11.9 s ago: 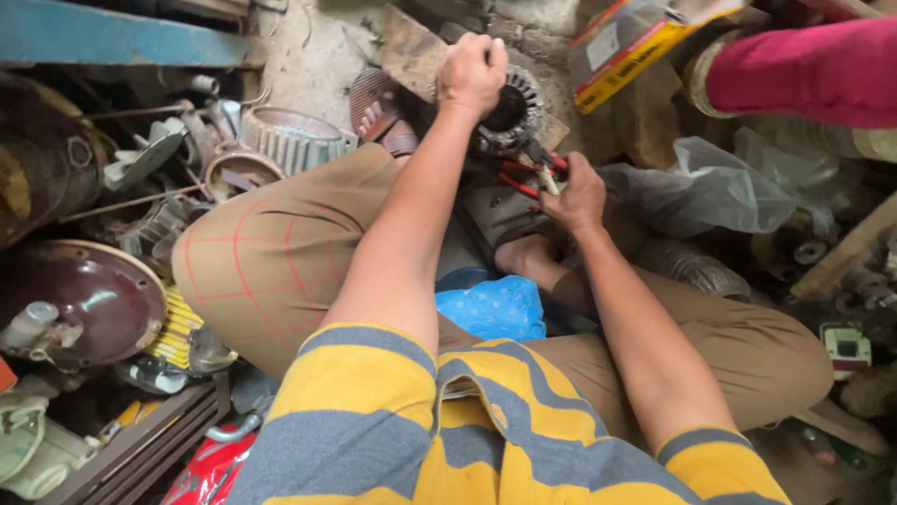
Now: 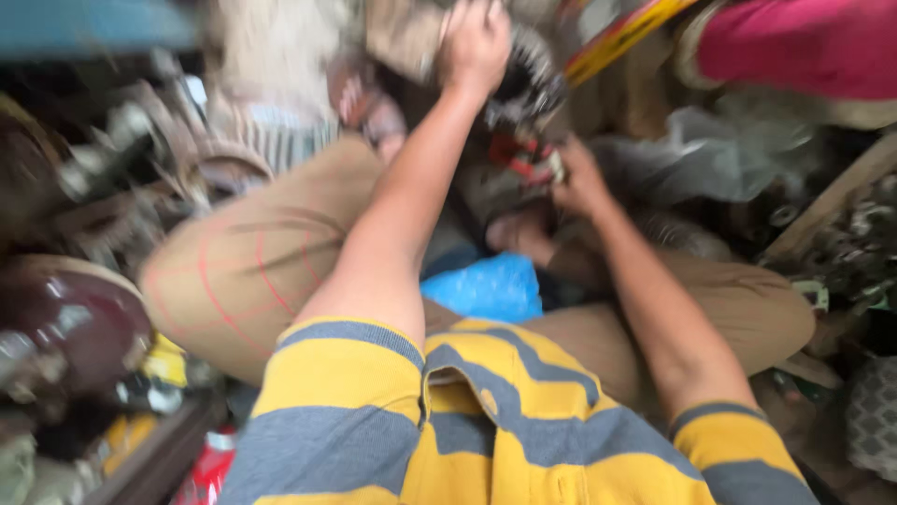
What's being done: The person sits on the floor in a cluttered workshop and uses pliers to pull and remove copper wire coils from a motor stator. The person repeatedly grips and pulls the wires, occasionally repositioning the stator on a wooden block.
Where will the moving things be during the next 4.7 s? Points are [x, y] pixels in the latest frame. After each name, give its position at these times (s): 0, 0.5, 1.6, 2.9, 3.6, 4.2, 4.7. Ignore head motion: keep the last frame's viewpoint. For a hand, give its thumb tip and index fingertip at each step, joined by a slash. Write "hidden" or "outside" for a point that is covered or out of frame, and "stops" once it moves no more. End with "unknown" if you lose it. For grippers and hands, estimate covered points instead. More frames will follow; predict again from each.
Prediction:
round slotted motor stator: [516, 77] [493, 64] [495, 68] [491, 71] [488, 120] [500, 122] [491, 93]
pliers with one white and one red handle: [544, 163] [521, 143] [558, 134] hidden hidden hidden [512, 168]
bundle of dark coil wire: hidden hidden hidden hidden hidden [491, 161] [531, 143]
left hand: outside [505, 38]/[419, 49] [539, 98]/[506, 83] [515, 105]/[496, 104] [539, 65]/[542, 45] [518, 44]/[567, 68] [554, 100]/[552, 84]
right hand: [540, 173]/[536, 143] [517, 173]/[517, 156] [533, 160]/[536, 147] [482, 87]/[503, 94] [523, 136]/[513, 109] [534, 126]/[482, 132] [545, 126]/[529, 162]

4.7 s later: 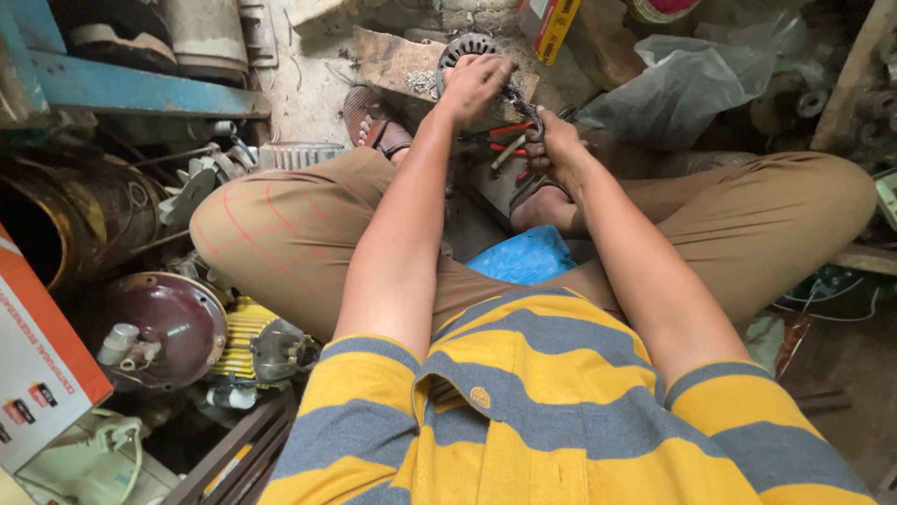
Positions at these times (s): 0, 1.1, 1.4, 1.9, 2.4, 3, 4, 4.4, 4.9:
round slotted motor stator: [472, 70] [476, 90] [475, 95] [486, 92] [482, 97] [476, 92] [493, 91] [483, 89] [468, 92]
pliers with one white and one red handle: [510, 147] [510, 147] [510, 147] [510, 147] [510, 147] [510, 147] [540, 149] stops
bundle of dark coil wire: [521, 102] [542, 98] [551, 96] [550, 100] [544, 115] [523, 119] hidden hidden hidden
left hand: [525, 50]/[527, 49] [536, 101]/[544, 69] [536, 102]/[550, 66] [515, 88]/[517, 22] [534, 122]/[466, 35] [510, 102]/[447, 45] [531, 62]/[428, 46] [519, 81]/[424, 44] [498, 99]/[455, 80]
right hand: [531, 85]/[525, 119] [524, 115]/[554, 106] [540, 119]/[554, 105] [549, 144]/[566, 109] [538, 131]/[565, 127] [543, 111]/[583, 108] [543, 76]/[537, 66] [533, 81]/[530, 74] [530, 88]/[533, 71]

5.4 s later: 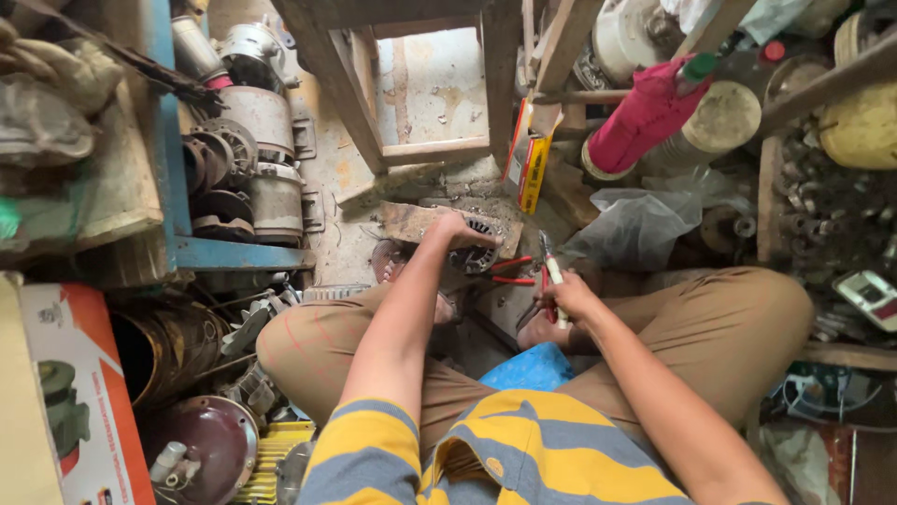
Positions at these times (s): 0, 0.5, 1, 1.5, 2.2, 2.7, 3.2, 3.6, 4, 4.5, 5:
round slotted motor stator: [472, 243] [474, 252] [475, 262] [477, 261] [479, 258] [479, 259] [473, 251] [475, 243] [476, 257] [475, 242] [480, 249]
pliers with one white and one red handle: [551, 274] [546, 292] [545, 294] [545, 286] [550, 304] [540, 299] [528, 292] [528, 270] [531, 289] [527, 285] [556, 291]
left hand: [500, 238]/[470, 228] [470, 201]/[462, 215] [460, 217]/[457, 228] [462, 223]/[459, 232] [464, 218]/[461, 230] [462, 217]/[458, 228] [462, 207]/[457, 222] [469, 196]/[459, 206] [471, 218]/[461, 224] [471, 202]/[460, 210] [474, 212]/[465, 220]
right hand: [528, 289]/[529, 283] [564, 317]/[525, 292] [573, 302]/[526, 294] [589, 283]/[534, 285] [569, 320]/[550, 313] [552, 312]/[553, 288] [534, 306]/[531, 272] [537, 283]/[545, 262] [532, 292]/[538, 264] [528, 306]/[523, 303] [577, 303]/[547, 306]

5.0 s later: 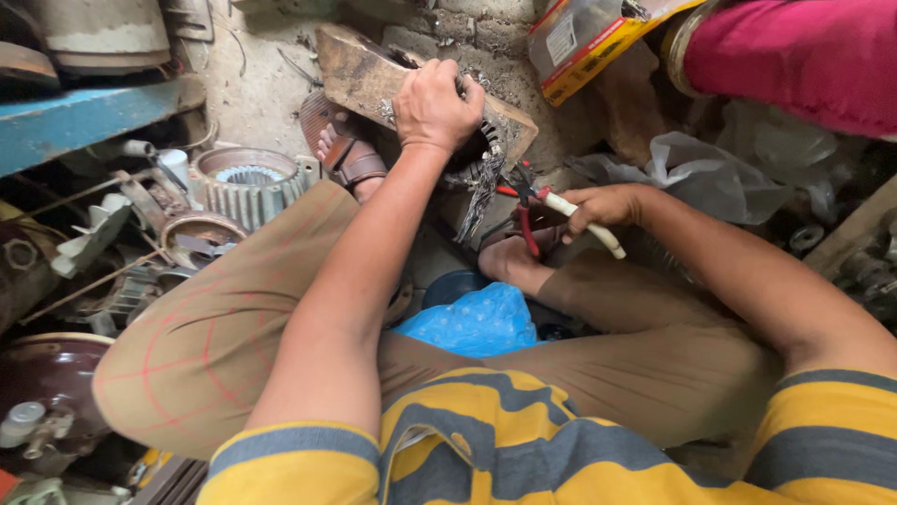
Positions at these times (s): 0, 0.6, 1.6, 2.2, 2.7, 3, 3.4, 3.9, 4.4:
pliers with one white and one red handle: [542, 202] [544, 198] [532, 191] [525, 194] [506, 191] [500, 201] [500, 173] [515, 206] [541, 186]
left hand: [472, 73]/[455, 80] [472, 79]/[457, 84] [478, 67]/[464, 71] [486, 59]/[469, 60] [480, 57]/[462, 63] [479, 65]/[461, 70] [472, 48]/[454, 52] [472, 55]/[455, 61] [474, 69]/[457, 77]
right hand: [563, 241]/[525, 224] [569, 228]/[518, 215] [539, 226]/[537, 217] [514, 209]/[525, 187] [507, 210]/[521, 187] [491, 212]/[514, 183] [492, 175]/[515, 146] [528, 249]/[507, 225] [581, 224]/[529, 207]

